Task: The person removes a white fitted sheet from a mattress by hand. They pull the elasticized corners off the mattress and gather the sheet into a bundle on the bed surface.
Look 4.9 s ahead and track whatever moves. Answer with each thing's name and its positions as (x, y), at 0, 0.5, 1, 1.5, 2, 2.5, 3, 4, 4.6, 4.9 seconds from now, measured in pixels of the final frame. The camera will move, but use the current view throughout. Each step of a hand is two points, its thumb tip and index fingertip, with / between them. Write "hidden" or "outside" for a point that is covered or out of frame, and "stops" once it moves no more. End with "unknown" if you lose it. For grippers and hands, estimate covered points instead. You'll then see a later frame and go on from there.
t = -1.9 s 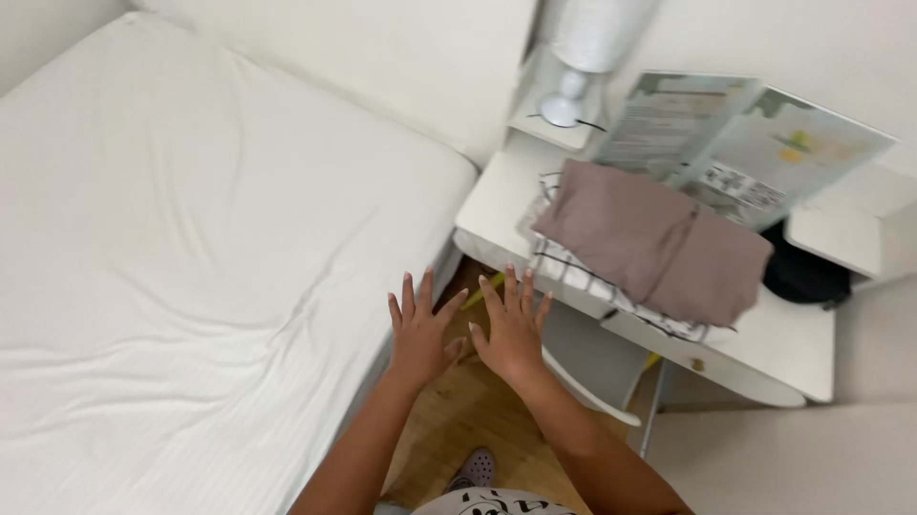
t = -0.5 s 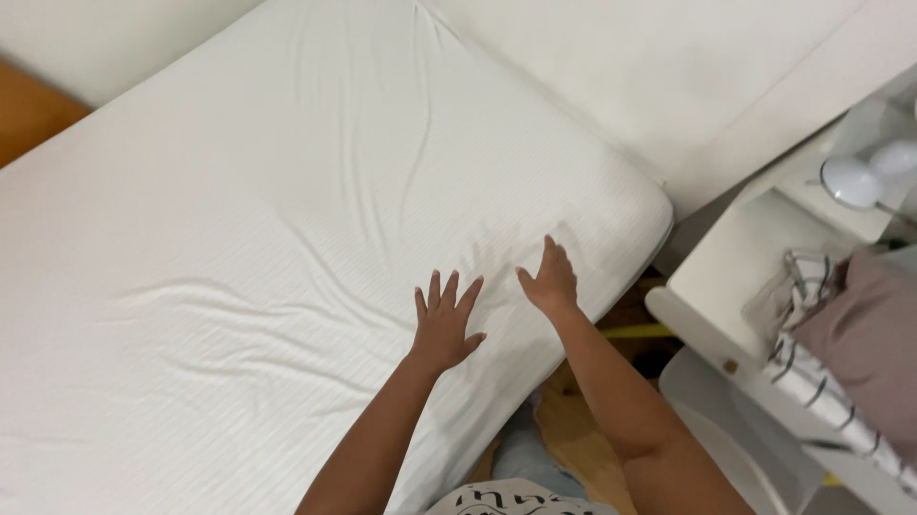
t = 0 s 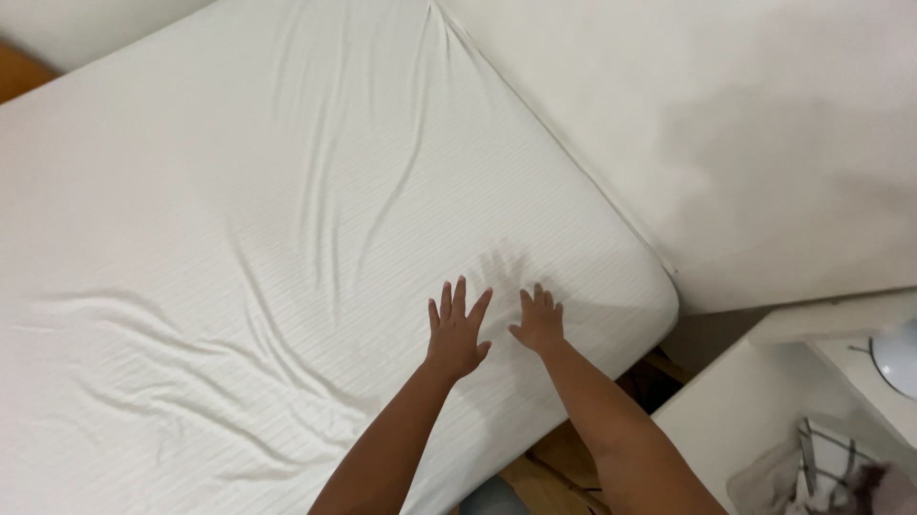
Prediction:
white fitted sheet: (287, 243) (287, 243) (343, 220) (355, 209) (359, 199) (362, 196) (325, 225) (177, 355) (152, 403) (149, 421)
left hand: (488, 347)/(488, 290) (530, 313)/(528, 262) (569, 302)/(576, 256) (591, 283)/(602, 241) (591, 275)/(605, 235) (584, 275)/(600, 234) (582, 298)/(558, 240) (420, 362)/(425, 350) (428, 419)/(423, 360) (476, 514)/(458, 443)
right hand: (510, 328)/(525, 289) (588, 244)/(634, 236) (643, 251)/(643, 249) (653, 248)/(652, 249) (652, 240)/(652, 238) (617, 235)/(641, 256) (553, 252)/(553, 266) (437, 349)/(442, 332) (451, 405)/(459, 401) (436, 397)/(444, 390)

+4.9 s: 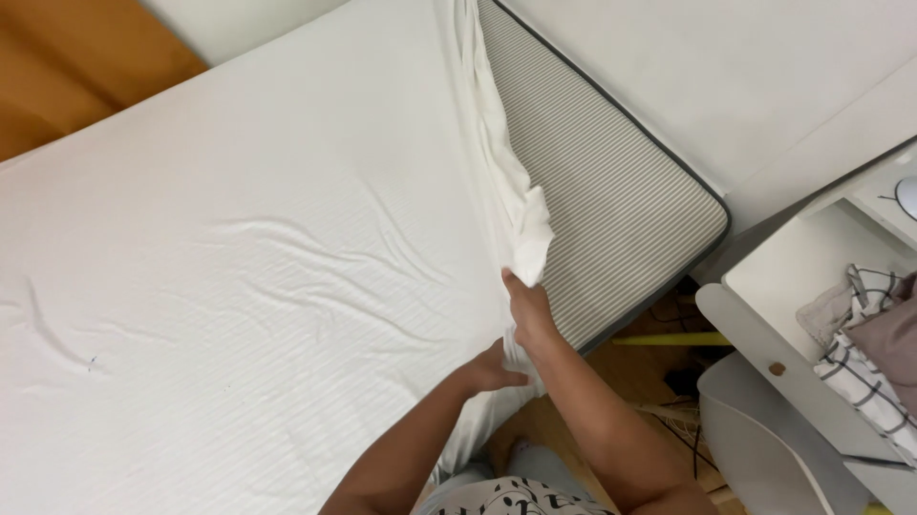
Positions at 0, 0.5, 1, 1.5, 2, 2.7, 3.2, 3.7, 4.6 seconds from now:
white fitted sheet: (272, 265) (274, 293) (176, 369) (163, 368) (91, 429) (143, 415) (141, 422) (161, 410) (85, 427)
left hand: (527, 389)/(511, 339) (466, 361)/(465, 346) (399, 348)/(411, 340) (367, 463)/(354, 390) (346, 451)/(337, 420) (314, 412)/(318, 391) (363, 475)/(341, 421) (381, 490)/(335, 467) outside
right hand: (505, 270)/(506, 278) (496, 308)/(494, 289) (423, 454)/(423, 405) (371, 406)/(371, 392) (264, 380)/(280, 353) (342, 501)/(350, 440) (364, 462)/(364, 449) (330, 482)/(346, 484) (191, 504)/(226, 455)

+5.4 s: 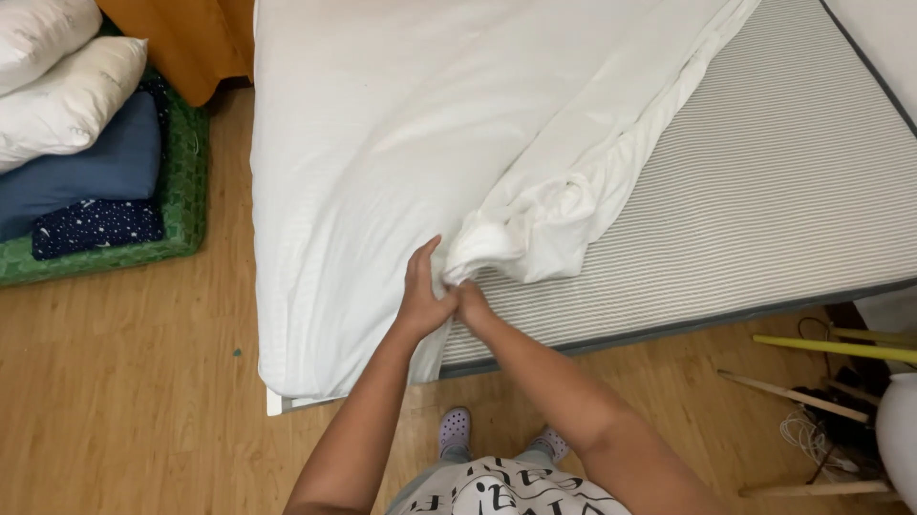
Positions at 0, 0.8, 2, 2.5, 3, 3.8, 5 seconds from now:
white fitted sheet: (451, 150) (471, 136) (458, 124) (476, 127) (489, 142) (445, 103) (459, 56)
left hand: (450, 294)/(435, 238) (348, 295)/(347, 290) (385, 288)/(370, 256) (341, 303)/(340, 299) (400, 313)/(402, 306) (345, 277)/(342, 230) (282, 180)/(286, 179)
right hand: (444, 279)/(438, 286) (391, 245)/(389, 269) (470, 224)/(454, 222) (455, 272)/(447, 258) (377, 353)/(381, 346) (352, 249)/(343, 247) (385, 117)/(372, 120)

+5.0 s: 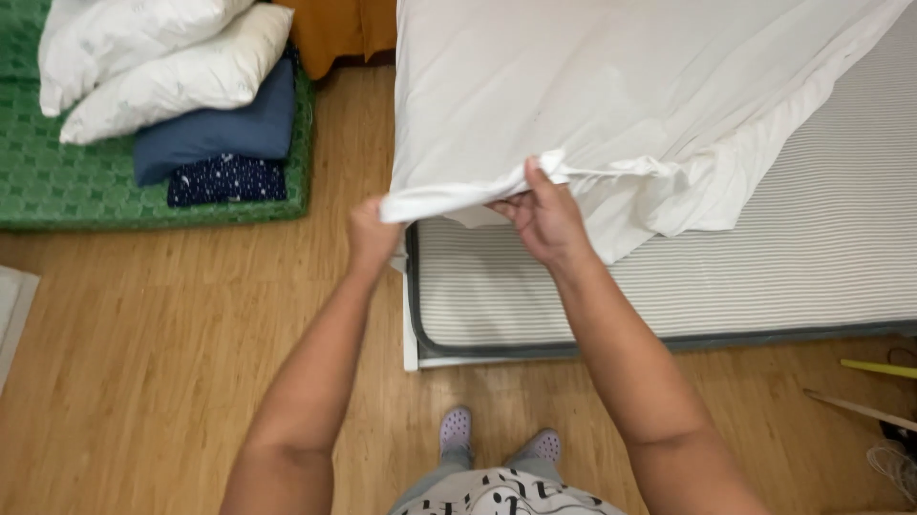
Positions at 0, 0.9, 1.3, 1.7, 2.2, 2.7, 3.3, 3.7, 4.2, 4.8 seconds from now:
white fitted sheet: (609, 107) (606, 95) (599, 98) (597, 99) (545, 106) (527, 94) (561, 105) (538, 90) (510, 61) (545, 57)
left hand: (405, 205)/(408, 204) (503, 240)/(512, 202) (452, 248)/(435, 212) (419, 232)/(417, 210) (420, 231)/(422, 211) (391, 160)/(388, 130) (413, 184)/(425, 163) (388, 166)/(396, 151) (384, 130)/(379, 100) (412, 134)/(418, 129)
right hand: (531, 162)/(509, 160) (480, 214)/(474, 211) (451, 221)/(452, 222) (417, 218)/(417, 213) (412, 224)/(413, 211) (571, 214)/(589, 198) (431, 233)/(425, 243) (409, 160)/(403, 159) (382, 117)/(400, 117) (432, 73)/(443, 69)

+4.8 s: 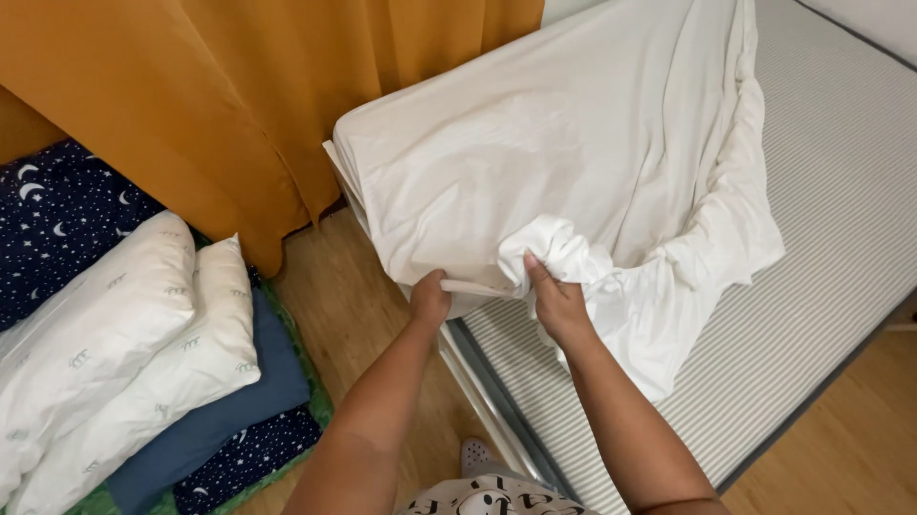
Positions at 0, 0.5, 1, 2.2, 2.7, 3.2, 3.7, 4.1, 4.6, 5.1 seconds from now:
white fitted sheet: (587, 186) (598, 145) (559, 161) (555, 119) (570, 130) (558, 142) (567, 137) (548, 101) (558, 96) (571, 122)
left hand: (444, 288)/(447, 280) (418, 215)/(427, 206) (428, 215)/(449, 201) (391, 146)/(391, 118) (416, 115)/(419, 95) (429, 157)/(434, 119) (417, 186)/(418, 178) (386, 122)/(385, 123) (395, 98)/(390, 101) (383, 210)/(380, 215)
right hand: (530, 260)/(524, 246) (598, 150)/(590, 129) (411, 241)/(427, 218) (441, 94)/(438, 106) (442, 171)/(448, 172) (439, 160)/(449, 152) (403, 87)/(405, 106) (399, 46)/(397, 72) (455, 48)/(458, 66) (491, 90)/(485, 102)

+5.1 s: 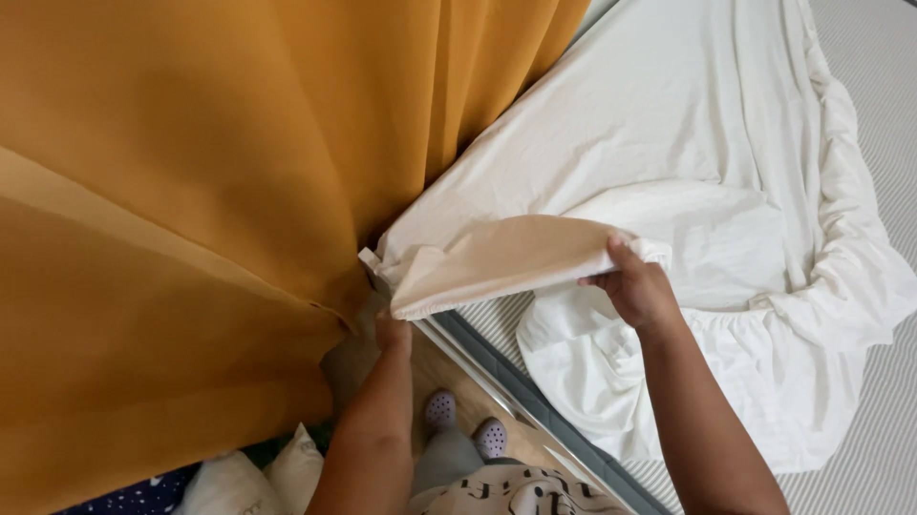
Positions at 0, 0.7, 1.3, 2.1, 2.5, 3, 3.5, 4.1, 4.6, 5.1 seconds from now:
white fitted sheet: (688, 229) (654, 233) (617, 225) (597, 209) (580, 188) (560, 157) (564, 144) (583, 149) (584, 145) (579, 167)
left hand: (403, 299)/(397, 303) (364, 262)/(370, 259) (407, 211)/(413, 205) (404, 273)/(378, 254) (382, 234)/(382, 230) (359, 197)/(361, 197) (355, 189)/(356, 193) (364, 210)/(369, 211) (351, 194)/(364, 193) (425, 147)/(436, 149)
right hand: (622, 233)/(595, 231) (539, 217)/(518, 232) (508, 210)/(508, 204) (394, 205)/(403, 208) (385, 190)/(395, 188) (388, 197)/(389, 189) (355, 216)/(354, 165) (353, 212)/(359, 180) (352, 178)/(356, 171) (453, 174)/(451, 153)

